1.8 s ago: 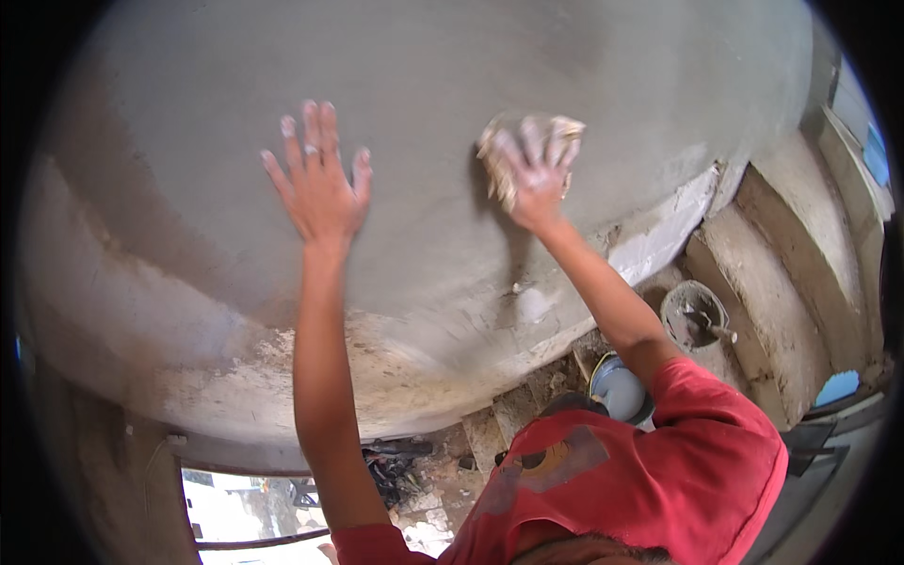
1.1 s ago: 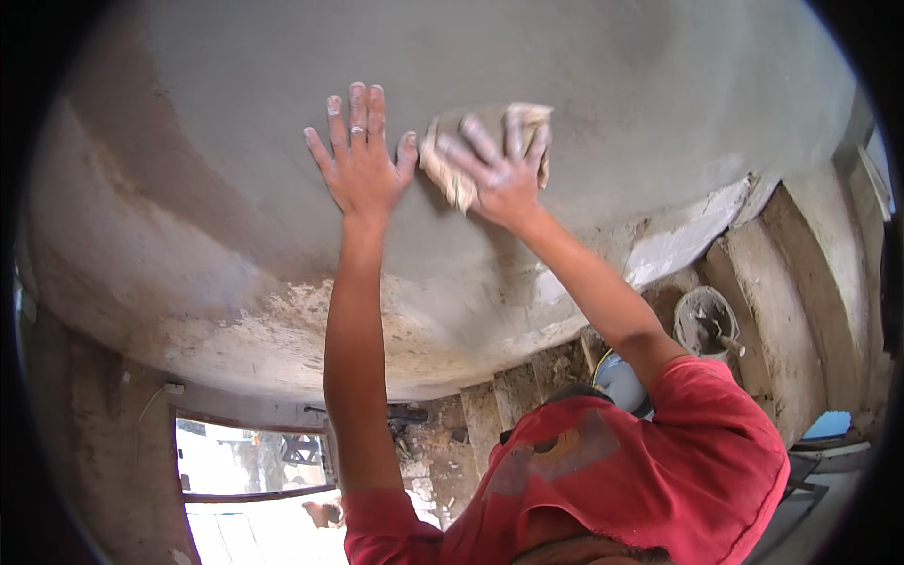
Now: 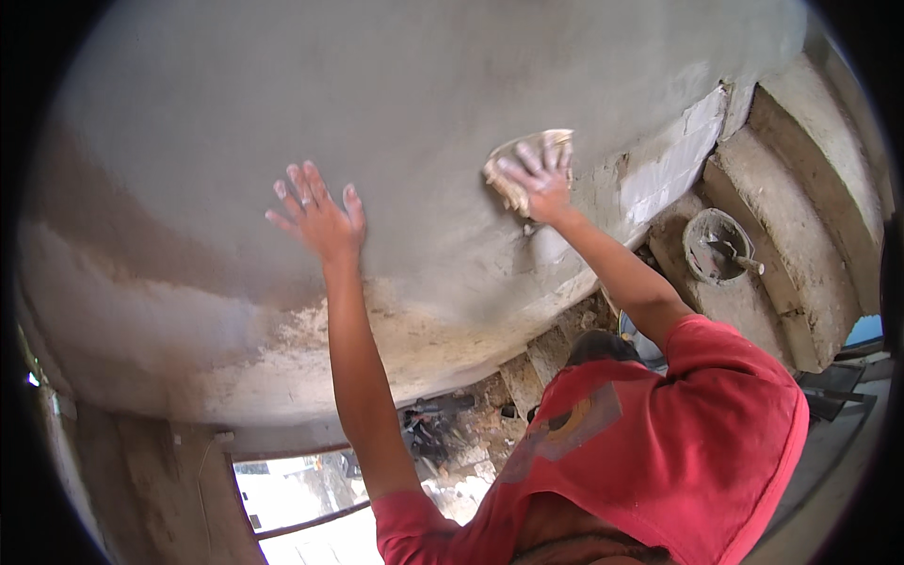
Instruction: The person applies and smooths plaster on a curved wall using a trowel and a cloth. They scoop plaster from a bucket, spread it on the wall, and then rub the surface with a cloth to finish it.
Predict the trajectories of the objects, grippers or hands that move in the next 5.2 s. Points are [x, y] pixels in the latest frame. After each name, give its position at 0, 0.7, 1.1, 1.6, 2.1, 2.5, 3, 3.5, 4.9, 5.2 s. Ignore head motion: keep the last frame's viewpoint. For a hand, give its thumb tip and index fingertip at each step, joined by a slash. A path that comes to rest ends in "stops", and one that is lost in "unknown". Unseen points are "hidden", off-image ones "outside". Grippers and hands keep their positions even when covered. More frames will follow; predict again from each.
plaster-stained beige cloth pad: [528, 168] [517, 138] [572, 132] [533, 132] [692, 342] [722, 320] [728, 304] stops
pointed trowel with wooden handle: [729, 254] [729, 254] [729, 254] [729, 254] [729, 254] [729, 254] [711, 252] [701, 276] [691, 295] [681, 323]
left hand: [347, 186]/[301, 160] [451, 191]/[420, 156] [474, 183]/[459, 148] [480, 180]/[448, 141] [495, 160]/[458, 123] [488, 146]/[450, 109] [485, 153]/[448, 118] [492, 154]/[455, 121] [499, 154]/[458, 122] [500, 155]/[459, 122]
right hand: [501, 181]/[491, 157] [493, 149]/[498, 112] [546, 125]/[569, 96] [528, 139]/[536, 105] [709, 336]/[693, 331] [737, 338]/[732, 340] [709, 256]/[718, 272] [679, 304]/[688, 316] [667, 333]/[682, 328] [660, 355]/[678, 358]

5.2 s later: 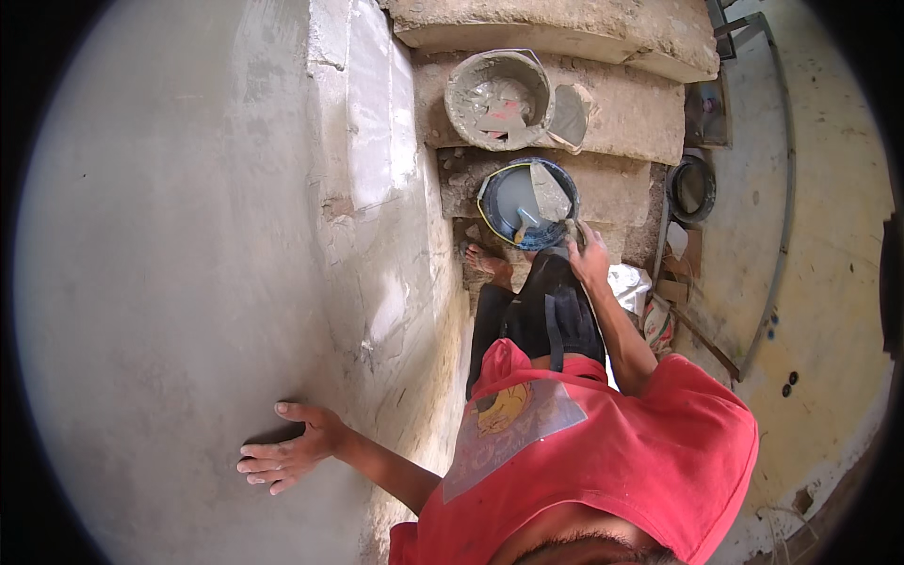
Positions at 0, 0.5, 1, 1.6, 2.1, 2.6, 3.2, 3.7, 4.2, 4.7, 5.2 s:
pointed trowel with wooden handle: [554, 199] [525, 129] [537, 158] [551, 166] [365, 229] [336, 286] [311, 242] [311, 152] [304, 143] [290, 138] [316, 92]
left hand: [276, 403]/[238, 447] [274, 408]/[235, 451] [272, 411]/[234, 457] [275, 400]/[236, 445] [259, 325]/[201, 301] [256, 321]/[205, 296] [252, 307]/[210, 270] [251, 218]/[228, 161] [245, 198]/[223, 141] [247, 184]/[223, 132] [250, 184]/[229, 130]
right hand: [566, 237]/[583, 218] [540, 161]/[535, 169] [552, 191]/[547, 199] [566, 210]/[570, 205] [397, 252]/[403, 229] [352, 306]/[364, 291] [343, 259]/[356, 250] [335, 187]/[352, 196] [329, 171]/[341, 179] [321, 164]/[336, 165] [328, 117]/[334, 151]

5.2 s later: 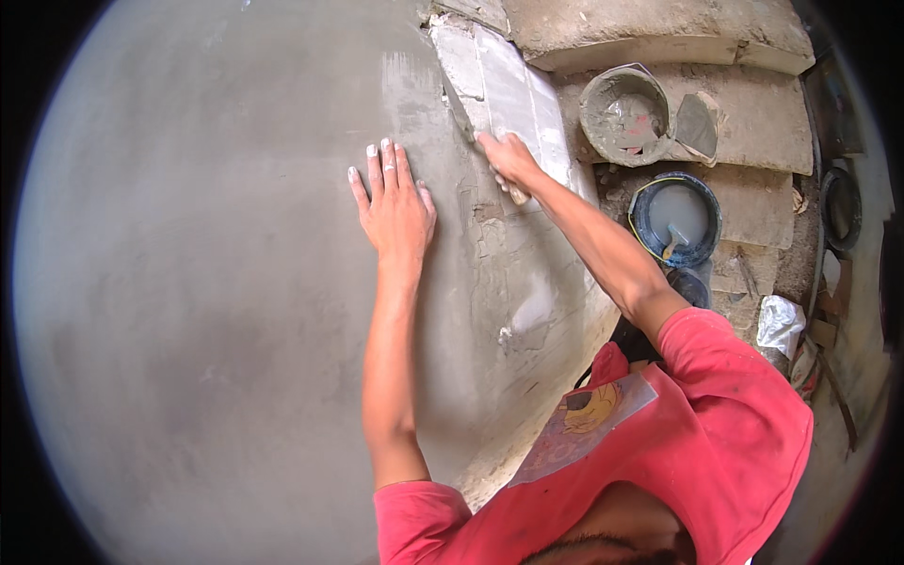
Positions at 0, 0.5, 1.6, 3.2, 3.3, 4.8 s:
pointed trowel with wooden handle: [465, 120] [458, 109] [453, 150] [565, 145] [566, 148] [480, 324]
right hand: [478, 139]/[488, 167] [468, 116]/[484, 148] [475, 170]/[493, 180] [572, 168]/[570, 191] [575, 174]/[574, 195] [507, 331]/[517, 312]

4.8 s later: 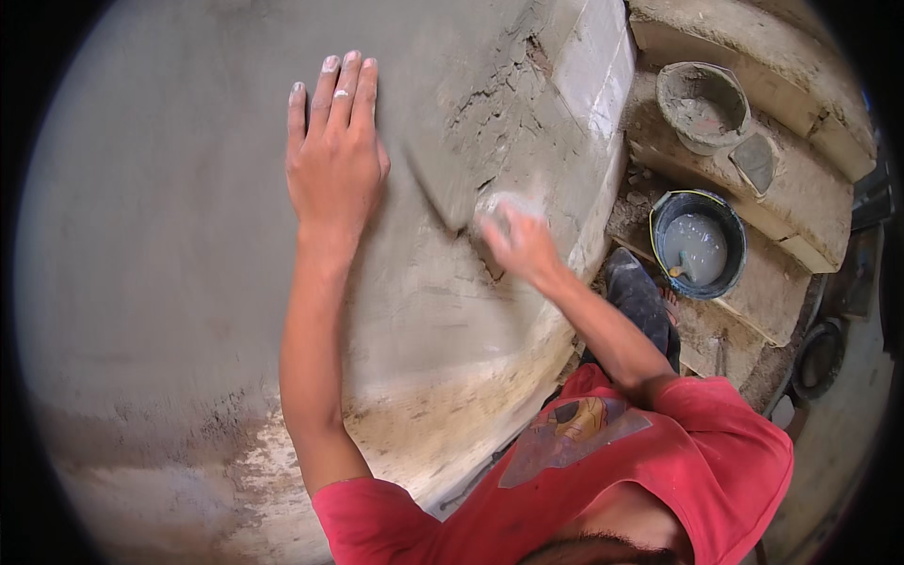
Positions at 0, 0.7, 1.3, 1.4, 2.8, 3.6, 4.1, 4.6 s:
pointed trowel with wooden handle: [446, 191] [435, 186] [434, 196] [474, 155] [430, 174] [448, 144] [489, 71] [500, 56]
left hand: [351, 124]/[371, 65] [344, 125]/[368, 59] [355, 118]/[375, 58] [359, 115]/[380, 52] [325, 130]/[333, 77] [348, 118]/[353, 61] [398, 76]/[404, 28] [423, 51]/[426, 6]
right hand: [477, 214]/[497, 210] [467, 208]/[488, 213] [477, 212]/[495, 214] [494, 181]/[510, 184] [458, 197]/[482, 202] [476, 186]/[497, 192] [506, 116]/[512, 146] [517, 87]/[519, 119]

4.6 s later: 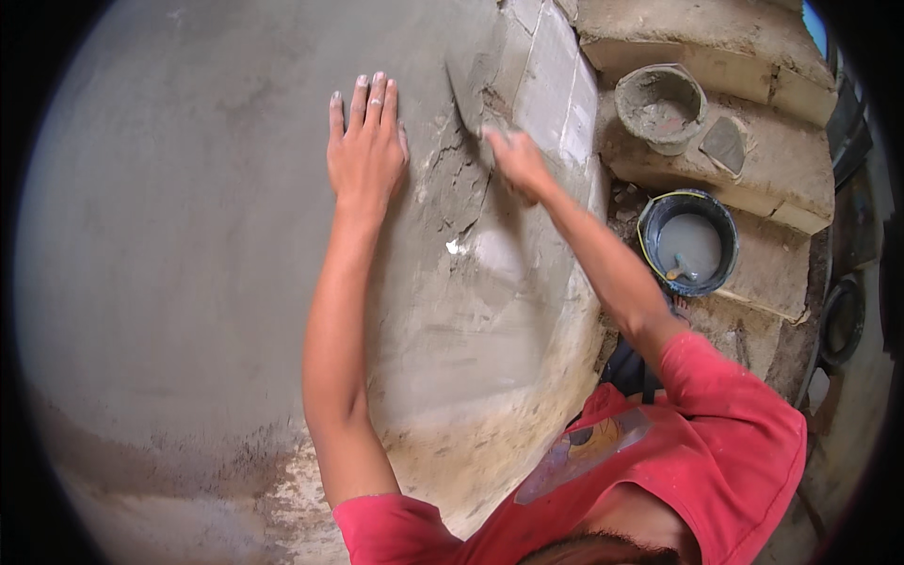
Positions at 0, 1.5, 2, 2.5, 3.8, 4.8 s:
pointed trowel with wooden handle: [465, 109] [479, 78] [503, 82] [441, 214] [427, 257] [401, 322]
left hand: [395, 118]/[390, 78] [432, 80]/[429, 45] [415, 100]/[415, 63] [339, 236]/[322, 189] [343, 307]/[332, 266] [322, 339]/[308, 300]
right hand: [483, 134]/[493, 162] [502, 92]/[516, 122] [511, 102]/[517, 133] [459, 270]/[478, 269] [447, 310]/[467, 300] [438, 350]/[456, 338]

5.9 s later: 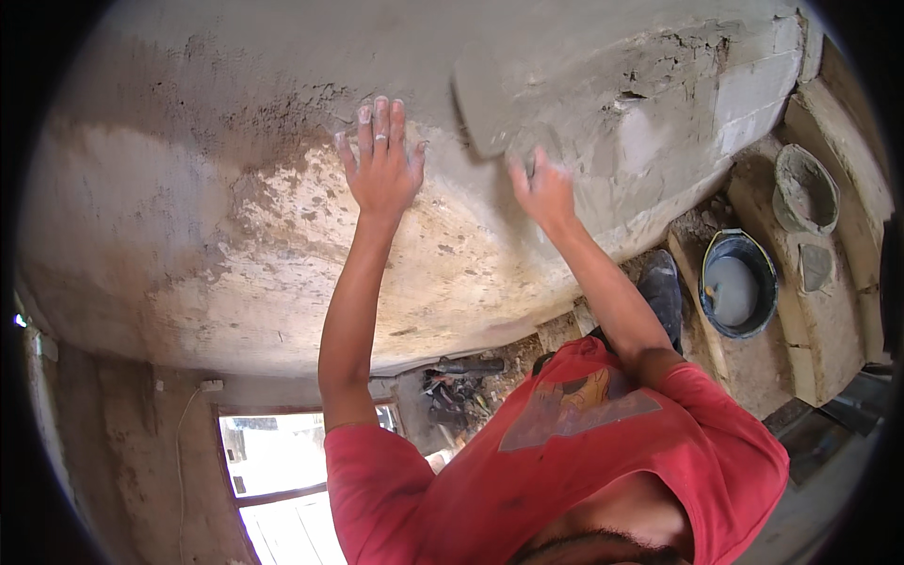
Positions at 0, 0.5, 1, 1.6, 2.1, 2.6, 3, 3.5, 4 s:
pointed trowel with wooden handle: [487, 116] [473, 156] [513, 113] [585, 91] [601, 146] [607, 160] [631, 185] [661, 139] [693, 137]
left hand: [419, 144]/[398, 104] [416, 151]/[390, 112] [435, 139]/[418, 97] [477, 123]/[474, 78] [496, 109]/[498, 67] [521, 95]/[526, 55] [521, 95]/[529, 56] [518, 97]/[529, 59] [544, 76]/[556, 35]
right hand: [509, 173]/[527, 170] [500, 188]/[522, 185] [523, 163]/[541, 170] [564, 143]/[571, 156] [589, 173]/[581, 185] [606, 187]/[593, 201] [616, 198]/[603, 208] [656, 162]/[640, 175] [684, 142]/[669, 155]

